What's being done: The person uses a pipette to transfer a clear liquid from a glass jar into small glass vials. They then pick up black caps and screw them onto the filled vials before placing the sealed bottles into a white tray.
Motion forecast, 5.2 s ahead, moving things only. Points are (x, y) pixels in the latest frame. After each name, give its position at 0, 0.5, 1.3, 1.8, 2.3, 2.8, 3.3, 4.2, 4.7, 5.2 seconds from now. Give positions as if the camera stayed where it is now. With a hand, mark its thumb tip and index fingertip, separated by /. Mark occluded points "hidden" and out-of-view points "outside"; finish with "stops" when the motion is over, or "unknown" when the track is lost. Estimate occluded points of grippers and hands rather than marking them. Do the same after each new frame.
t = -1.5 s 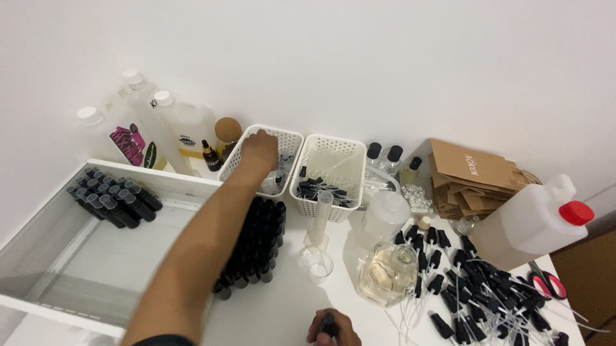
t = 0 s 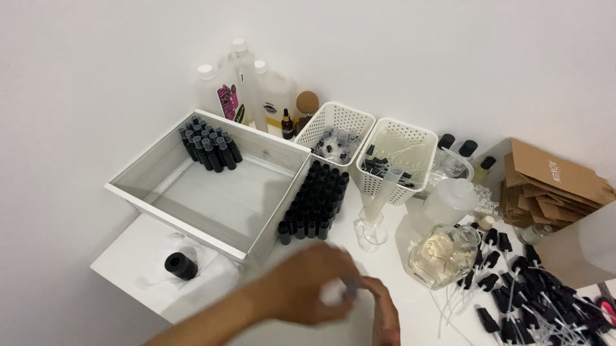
black spray vial: (350, 287) (212, 155) (221, 159) stops
small clear plastic cap: (334, 291) (210, 147) (217, 146) (215, 148) stops
small clear glass bottle with funnel: (370, 234) (370, 234) (370, 234) (370, 234) (370, 234) (370, 234) (375, 242) (397, 345) stops
translucent plastic graduated cylinder: (381, 195) (381, 195) (381, 195) (381, 195) (381, 195) (381, 195) (381, 195) (381, 195) (394, 210) (388, 250)
left hand: (351, 302)/(349, 297) (217, 158)/(214, 151) (216, 153)/(215, 146) (229, 149)/(223, 139) (339, 269)/(341, 260) (375, 261)/(358, 223) (378, 253)/(373, 227) (392, 270)/(386, 241) (379, 234)/(375, 224) (376, 270)/(370, 258)
right hand: (401, 340)/(363, 279) (369, 309)/(347, 287) (364, 302)/(341, 294) (366, 297)/(344, 291) (367, 291)/(358, 284) (452, 290)/(482, 297) (453, 275)/(497, 278) (421, 267)/(486, 257) (423, 264)/(484, 252) (413, 267)/(470, 261)

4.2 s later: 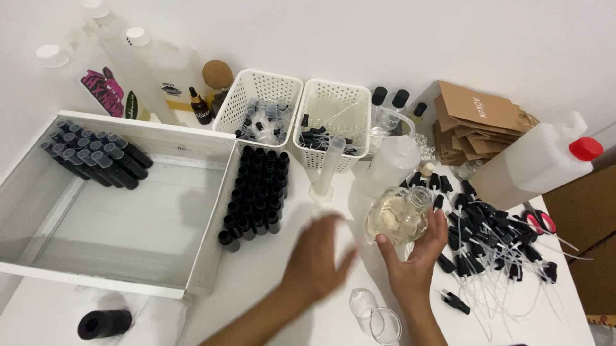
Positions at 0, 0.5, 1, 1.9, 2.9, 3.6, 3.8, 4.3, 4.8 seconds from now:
translucent plastic graduated cylinder: (328, 168) (343, 181) (346, 227) stops
faceted glass jar: (398, 216) (398, 216) (398, 225) (411, 232) (414, 232) stops
left hand: (355, 249)/(343, 220) (333, 210)/(327, 200) (339, 249)/(330, 238) stops
right hand: (383, 239)/(440, 212) (383, 235)/(436, 207) (374, 238)/(427, 221) (401, 261)/(409, 202) (408, 264)/(391, 203) (413, 264)/(393, 203) (411, 265)/(390, 203) stops

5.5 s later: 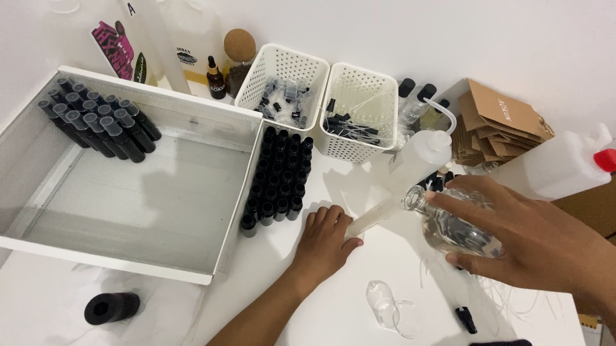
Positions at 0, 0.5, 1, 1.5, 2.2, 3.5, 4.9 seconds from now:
faceted glass jar: (458, 226) (458, 225) (459, 225) (460, 225) (442, 225) (413, 215) (413, 215)
plastic squeeze wash bottle: (418, 160) (418, 160) (418, 160) (418, 160) (418, 160) (420, 159) (498, 265)
right hand: (454, 260)/(430, 195) (455, 260)/(430, 194) (454, 259)/(430, 195) (455, 259)/(431, 195) (436, 259)/(435, 187) (413, 173)/(432, 138) (499, 289)/(511, 232)

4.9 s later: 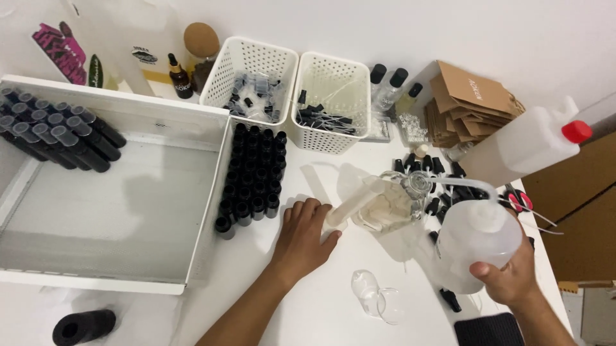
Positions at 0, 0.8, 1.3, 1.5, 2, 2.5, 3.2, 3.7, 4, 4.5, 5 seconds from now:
plastic squeeze wash bottle: (475, 244) (440, 249) (442, 247) (444, 247) (445, 249) (446, 248) (447, 248) (447, 248) (457, 248) (487, 161) (394, 148)
right hand: (477, 268)/(486, 211) (426, 269)/(455, 224) (430, 268)/(459, 224) (431, 267)/(460, 225) (433, 267)/(460, 225) (435, 265)/(461, 225) (435, 265)/(462, 224) (435, 265)/(461, 223) (445, 269)/(479, 223) (481, 169)/(509, 149) (391, 156)/(405, 128)

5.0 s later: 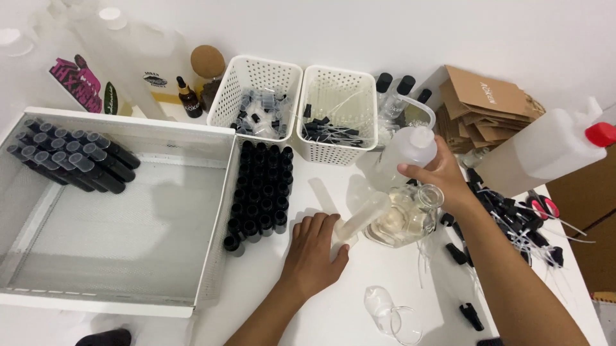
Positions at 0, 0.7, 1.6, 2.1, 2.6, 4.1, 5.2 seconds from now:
small clear glass bottle with funnel: (390, 314) (394, 315) (328, 261) (325, 259) (337, 253) (361, 263) (361, 263)
translucent plastic graduated cylinder: (363, 217) (365, 216) (365, 216) (424, 254) (439, 297) (424, 268) (438, 268)
left hand: (345, 247)/(338, 218) (341, 257)/(345, 252) (344, 265)/(326, 237) (340, 255)/(325, 231) (348, 252)/(342, 233) (364, 282)/(359, 249) (363, 282)/(359, 250)
right hand: (400, 167)/(415, 136) (395, 344)/(399, 304) (365, 230)/(387, 190) (414, 264)/(416, 237) (436, 300)/(427, 287) (421, 282)/(420, 254) (425, 280)/(426, 252)

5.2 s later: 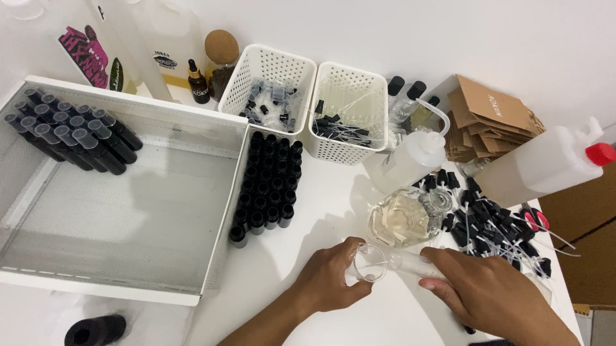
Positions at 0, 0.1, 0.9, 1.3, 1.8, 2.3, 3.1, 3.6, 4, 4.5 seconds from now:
translucent plastic graduated cylinder: (441, 273) (441, 273) (451, 270) (457, 270) (459, 269) (460, 267) (456, 267) (442, 276) (446, 280) (449, 264)
right hand: (427, 284)/(429, 257) (428, 284)/(429, 256) (436, 283)/(436, 252) (439, 282)/(440, 253) (442, 283)/(444, 254) (447, 281)/(448, 251) (435, 281)/(434, 252) (407, 287)/(416, 262) (409, 292)/(416, 265) (438, 274)/(426, 250)

